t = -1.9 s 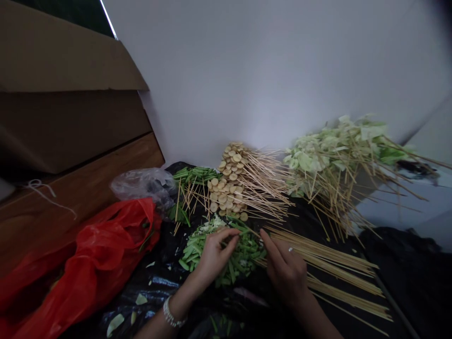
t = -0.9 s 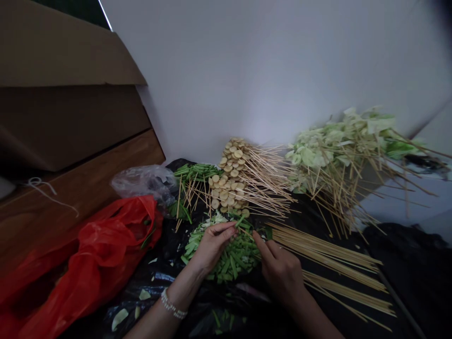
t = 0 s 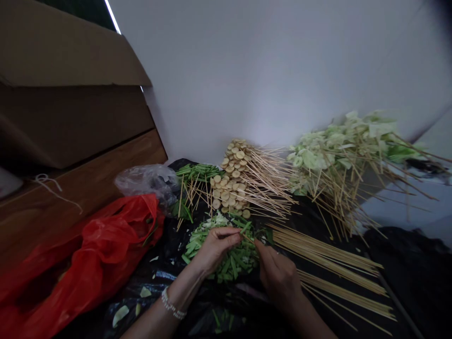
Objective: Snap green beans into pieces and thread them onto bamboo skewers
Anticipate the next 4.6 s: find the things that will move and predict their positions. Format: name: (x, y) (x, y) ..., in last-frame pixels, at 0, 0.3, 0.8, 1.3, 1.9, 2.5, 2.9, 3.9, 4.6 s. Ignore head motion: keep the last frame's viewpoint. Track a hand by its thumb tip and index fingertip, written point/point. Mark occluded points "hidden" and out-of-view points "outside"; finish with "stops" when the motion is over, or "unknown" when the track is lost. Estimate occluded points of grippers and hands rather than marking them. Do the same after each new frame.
bamboo skewer: (254, 240) (258, 249) (261, 229) (257, 233) (255, 234) (251, 238) (250, 238) (250, 241) (254, 237)
green bean piece: (244, 231) (255, 242) (253, 219) (248, 222) (247, 224) (242, 229) (241, 229) (241, 232) (245, 226)
green bean piece: hidden hidden hidden hidden (226, 220) (224, 218) (223, 217) (226, 221) (239, 224)
left hand: (242, 237)/(243, 233) (250, 247)/(250, 245) (231, 231)/(233, 230) (220, 246)/(228, 244) (227, 224)/(230, 218) (225, 222)/(225, 215) (223, 220)/(224, 214) (226, 226)/(225, 220) (227, 223)/(229, 219)
right hand: (265, 255)/(254, 242) (262, 258)/(252, 243) (272, 243)/(266, 232) (270, 245)/(260, 235) (267, 247)/(258, 236) (265, 249)/(254, 237) (265, 251)/(254, 238) (263, 254)/(253, 241) (268, 252)/(257, 237)

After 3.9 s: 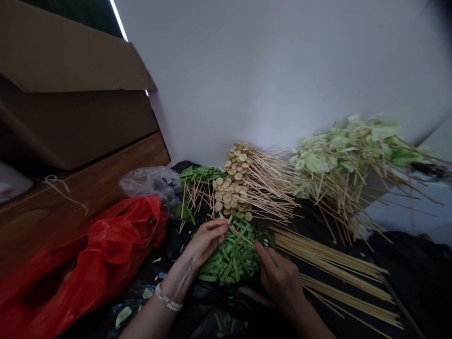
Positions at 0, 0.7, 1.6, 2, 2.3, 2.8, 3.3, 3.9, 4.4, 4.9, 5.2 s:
bamboo skewer: (252, 244) (257, 240) (260, 235) (260, 235) (255, 241) (253, 242) (254, 241) (253, 242) (252, 244) (256, 240) (263, 234)
green bean piece: (243, 234) (248, 228) (251, 224) (251, 225) (245, 231) (244, 232) (244, 232) (244, 233) (243, 235) (246, 228) (254, 222)
green bean piece: (229, 223) (241, 226) (246, 223) (246, 223) (240, 228) (239, 229) (239, 229) (239, 230) (238, 232) (241, 226) (249, 220)
green bean piece: hidden hidden hidden (232, 220) (226, 221) (226, 221) (227, 222) (227, 222) (230, 225) (238, 225) (246, 219)
left hand: (229, 228)/(228, 222) (229, 225)/(231, 221) (230, 243)/(240, 241) (230, 225)/(232, 221) (226, 221)/(228, 217) (228, 222)/(229, 218) (228, 222)/(229, 222) (226, 221)/(226, 219) (229, 225)/(229, 221) (233, 226)/(234, 223) (224, 241)/(238, 238)
right hand: (265, 256)/(255, 243) (271, 254)/(259, 239) (274, 250)/(263, 236) (274, 250)/(263, 236) (268, 253)/(257, 240) (267, 254)/(256, 241) (267, 254)/(256, 241) (266, 255)/(255, 241) (266, 256)/(255, 243) (270, 253)/(259, 240) (277, 250)/(266, 234)

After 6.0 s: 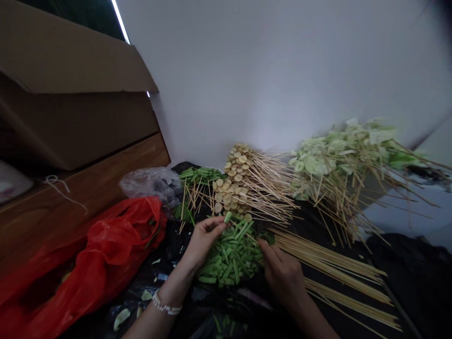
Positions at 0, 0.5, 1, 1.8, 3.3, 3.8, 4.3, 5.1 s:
bamboo skewer: (256, 241) (253, 243) (252, 245) (253, 243) (254, 243) (253, 245) (258, 239) (264, 233)
green bean piece: (246, 230) (243, 233) (242, 235) (243, 233) (244, 234) (243, 236) (248, 229) (255, 223)
green bean piece: (242, 228) (239, 230) (238, 232) (240, 230) (240, 231) (240, 233) (245, 226) (252, 220)
green bean piece: (239, 226) (235, 229) (235, 230) (237, 227) (236, 228) (236, 230) (241, 224) (248, 218)
green bean piece: (227, 218) (226, 222) (228, 222) (233, 226) (233, 226) (233, 227) (238, 222) (244, 216)
green bean piece: hidden hidden hidden hidden (227, 219) (229, 225) (234, 222) (241, 215)
left hand: (228, 225)/(227, 220) (225, 222)/(226, 219) (226, 225)/(225, 220) (230, 228)/(231, 227) (226, 223)/(226, 219) (229, 227)/(229, 223) (229, 225)/(232, 222) (247, 249)/(245, 231)
right hand: (269, 253)/(258, 240) (267, 255)/(255, 242) (266, 257)/(254, 243) (269, 256)/(257, 242) (267, 256)/(256, 242) (266, 258)/(255, 245) (272, 253)/(261, 240) (276, 247)/(267, 234)

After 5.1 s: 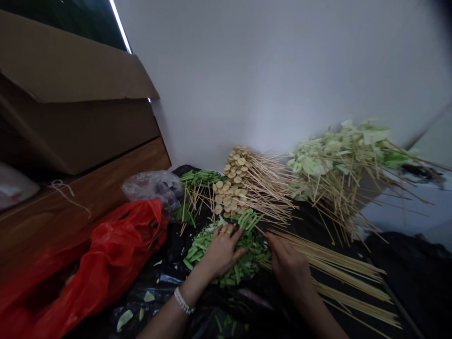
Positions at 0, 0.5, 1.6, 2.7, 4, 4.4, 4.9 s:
bamboo skewer: (263, 234) (263, 234) (254, 243) stops
green bean piece: (255, 223) (255, 224) (244, 234) (243, 234) (246, 239) stops
green bean piece: (251, 220) (251, 221) (241, 231) (239, 232) hidden hidden hidden
green bean piece: (248, 218) (248, 219) (237, 229) (236, 229) hidden hidden hidden
green bean piece: (244, 217) (244, 217) (234, 227) (232, 227) hidden hidden hidden
green bean piece: (242, 216) (241, 216) (231, 226) stops
green bean piece: hidden (226, 233) (226, 221) (225, 227) (227, 225) (224, 228) (225, 227)
left hand: (247, 249)/(245, 232) (234, 232)/(236, 230) (227, 223)/(228, 219) (239, 235)/(238, 234) (236, 231)/(235, 234) (242, 239)/(239, 235) (239, 235)/(238, 233)
right hand: (275, 246)/(267, 234) (277, 248)/(266, 235) (267, 254)/(256, 244) (265, 257)/(253, 244) stops

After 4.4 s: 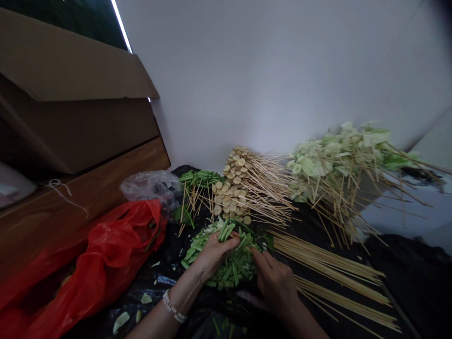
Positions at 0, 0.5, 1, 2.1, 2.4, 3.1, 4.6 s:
bamboo skewer: (249, 249) (251, 247) (252, 249) (251, 250) (253, 248) (252, 249) (259, 238)
green bean piece: (243, 242) (245, 242) (245, 242) (246, 243) (247, 241) (247, 242) (255, 233)
green bean piece: hidden hidden hidden (241, 239) (243, 237) (243, 240) (251, 231)
green bean piece: hidden hidden hidden (234, 235) (235, 235) (235, 237) (245, 228)
green bean piece: hidden hidden hidden hidden (230, 229) hidden (242, 225)
green bean piece: (227, 231) (228, 229) (229, 228) (229, 226) (227, 226) (230, 229) (239, 223)
left hand: (241, 241)/(238, 236) (238, 236)/(237, 235) (235, 231)/(235, 231) (234, 230)/(237, 233) (225, 222)/(236, 229) (234, 231)/(233, 246) (226, 258)/(230, 256)
right hand: (262, 263)/(251, 248) (263, 262)/(251, 247) (263, 262)/(251, 248) (262, 262)/(251, 248) (263, 261)/(251, 248) (264, 261)/(251, 250) (271, 252)/(261, 240)

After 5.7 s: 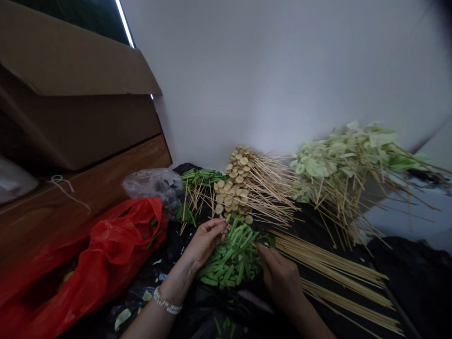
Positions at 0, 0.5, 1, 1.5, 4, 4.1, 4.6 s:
left hand: (227, 225)/(226, 222) (227, 226)/(227, 223) (230, 230)/(229, 226) (239, 240)/(242, 238) (237, 233)/(243, 232) stops

